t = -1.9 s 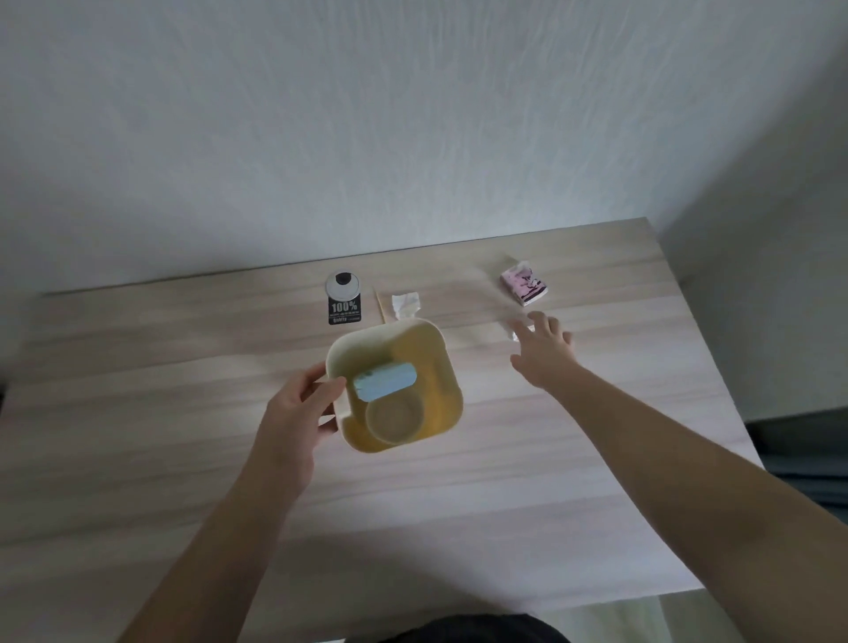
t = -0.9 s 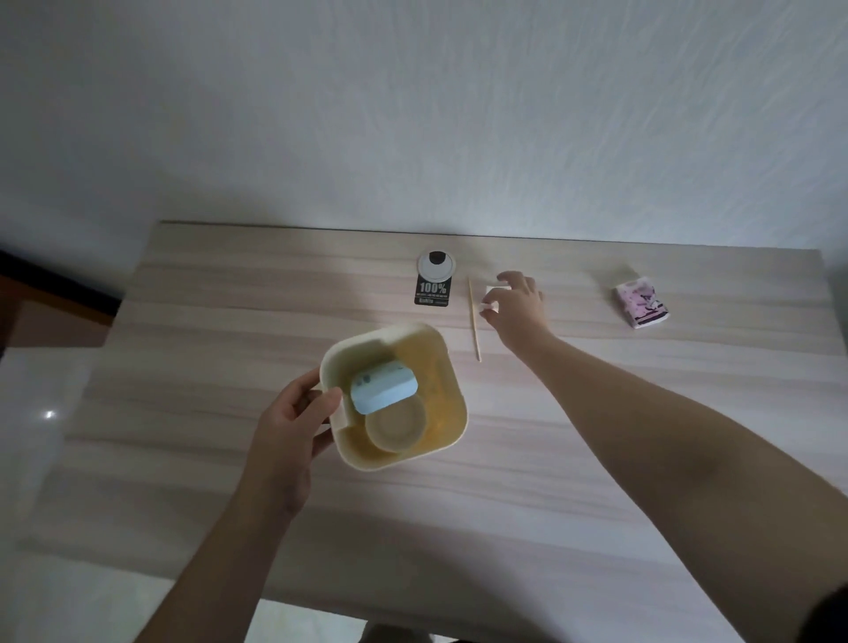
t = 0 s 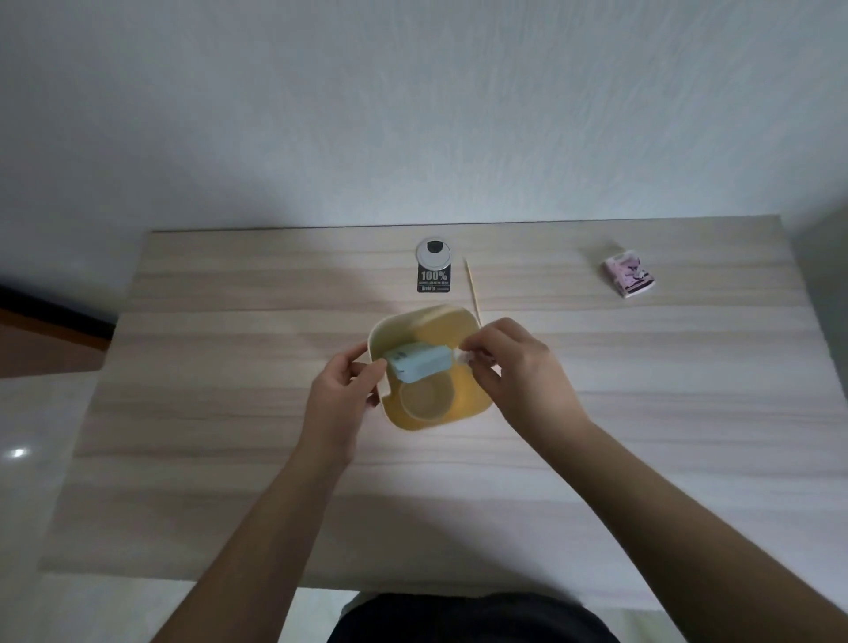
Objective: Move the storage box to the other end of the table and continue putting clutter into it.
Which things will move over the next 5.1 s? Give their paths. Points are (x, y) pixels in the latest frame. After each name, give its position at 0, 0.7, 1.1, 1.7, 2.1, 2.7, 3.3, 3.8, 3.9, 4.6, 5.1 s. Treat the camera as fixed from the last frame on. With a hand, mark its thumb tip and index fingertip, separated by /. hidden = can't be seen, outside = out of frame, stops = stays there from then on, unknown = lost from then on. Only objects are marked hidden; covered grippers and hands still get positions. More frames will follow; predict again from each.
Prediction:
cream plastic storage box: (429, 367) (424, 394) (392, 381) (375, 381) (387, 379) (380, 429) (313, 480) (343, 468) (359, 461) (404, 467) (472, 456)
crumpled white tissue: (466, 357) (388, 378) (348, 368) (336, 366) (353, 366) (310, 444) (176, 548) (218, 523) (243, 515) (302, 521) (415, 507)
thin wooden stick: (472, 292) (472, 292) (473, 301) (470, 307) (462, 293) (401, 478) hidden hidden hidden hidden hidden
left hand: (381, 363)/(377, 346) (370, 389)/(368, 370) (335, 382)/(330, 364) (321, 388)/(320, 372) (330, 384)/(332, 369) (325, 426)/(323, 406) (262, 474)/(253, 453) (286, 454)/(283, 432) (303, 451)/(306, 424) (348, 441)/(349, 418) (415, 425)/(414, 402)
right hand: (474, 356)/(468, 353) (487, 344)/(465, 337) (478, 307)/(469, 306) (497, 337)/(492, 337) (472, 336)/(471, 338) (417, 475)/(421, 478) (261, 556)/(289, 552) (338, 524)/(343, 520) (327, 564)/(332, 547) (399, 575)/(407, 531) (531, 530)/(532, 503)

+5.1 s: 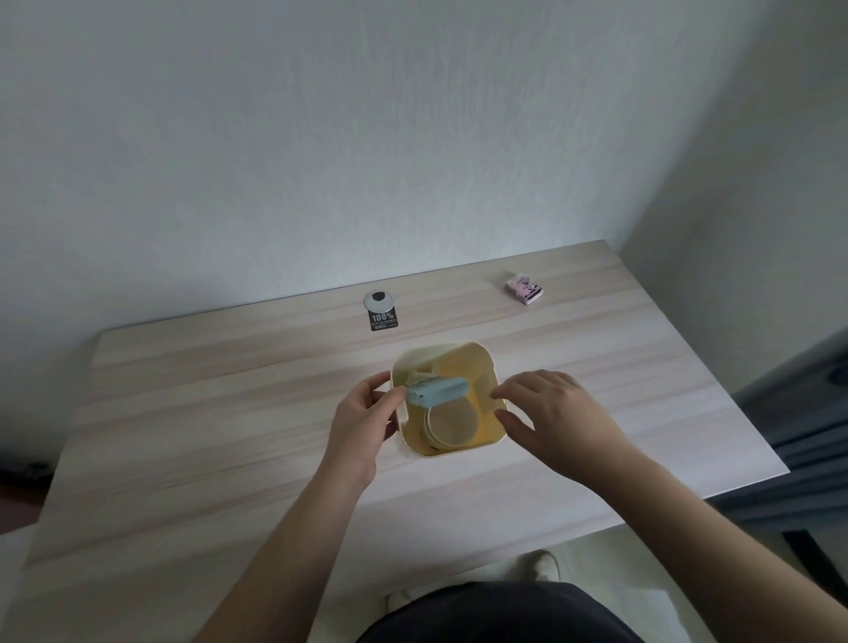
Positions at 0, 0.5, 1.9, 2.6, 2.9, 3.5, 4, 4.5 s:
cream plastic storage box: (448, 399) (544, 376) (530, 348) (519, 333) (519, 342) (522, 343) (538, 358) (572, 370)
crumpled white tissue: (421, 377) (519, 358) hidden hidden hidden hidden hidden hidden
pink patterned tissue pack: (523, 289) (523, 289) (523, 289) (521, 290) (530, 301) (546, 282) (580, 300) (586, 360)
left hand: (401, 386)/(396, 371) (503, 369)/(496, 357) (488, 346)/(492, 348) (483, 340)/(488, 337) (480, 350)/(481, 343) (484, 352)/(485, 343) (500, 362)/(495, 357) (535, 375)/(524, 369)
right hand: (501, 415)/(497, 400) (629, 356)/(622, 343) (573, 301)/(564, 286) (531, 306)/(514, 284) (537, 314)/(532, 297) (557, 285)/(555, 290) (585, 290)/(599, 300) (626, 262)/(630, 272)

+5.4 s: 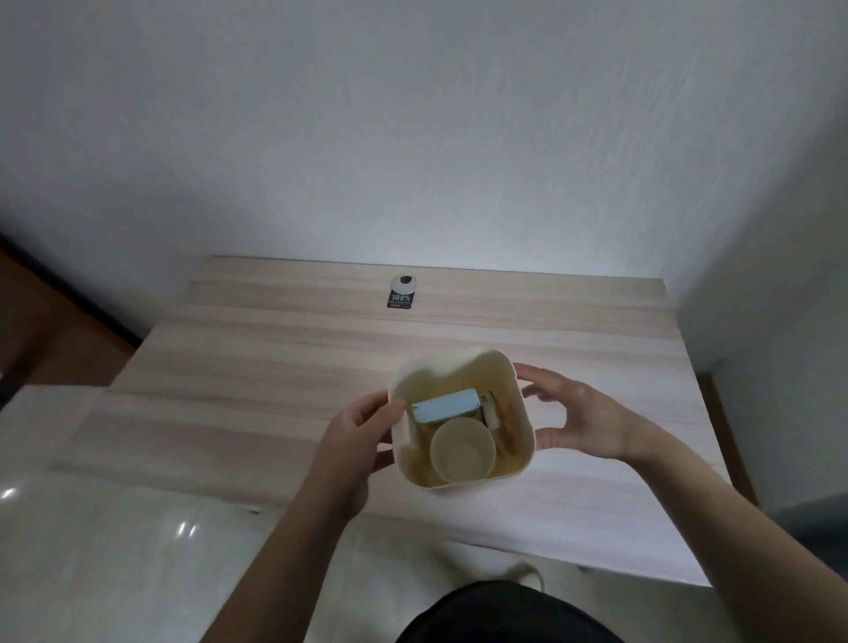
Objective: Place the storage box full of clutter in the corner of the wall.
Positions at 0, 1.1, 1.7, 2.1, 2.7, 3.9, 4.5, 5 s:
cream plastic storage box: (461, 420) (187, 536) (61, 508) outside outside outside outside outside
pink patterned tissue pack: (498, 418) hidden (94, 491) hidden hidden hidden hidden hidden
left hand: (398, 408)/(411, 398) (147, 607)/(89, 498) (19, 586)/outside outside outside outside outside outside
right hand: (525, 444)/(506, 365) (221, 529)/(241, 455) (74, 495)/(116, 434) outside outside outside outside outside

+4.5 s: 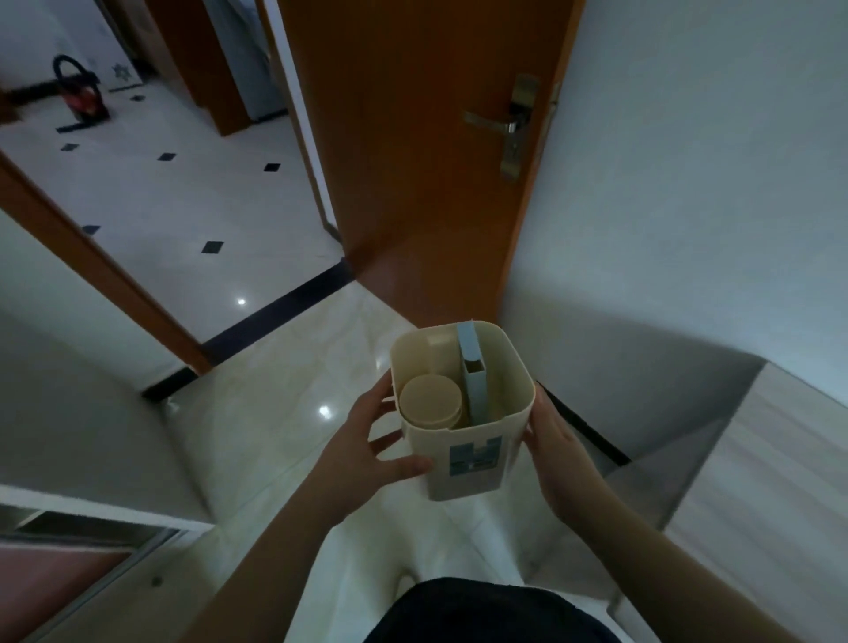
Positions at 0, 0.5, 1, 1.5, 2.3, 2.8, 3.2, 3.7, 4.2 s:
cream plastic storage box: (461, 408) (560, 366) (652, 310) (736, 297) (841, 359) outside outside outside outside
pink patterned tissue pack: hidden hidden hidden hidden (820, 365) outside outside outside outside
left hand: (438, 457)/(398, 367) (526, 389)/(510, 318) (615, 330)/(606, 270) (708, 302)/(701, 265) (785, 334)/(815, 329) (846, 371)/outside (816, 381)/outside (844, 358)/outside outside
right hand: (524, 389)/(497, 377) (613, 367)/(593, 356) (722, 309)/(691, 298) (802, 314)/(783, 291) outside outside outside outside outside

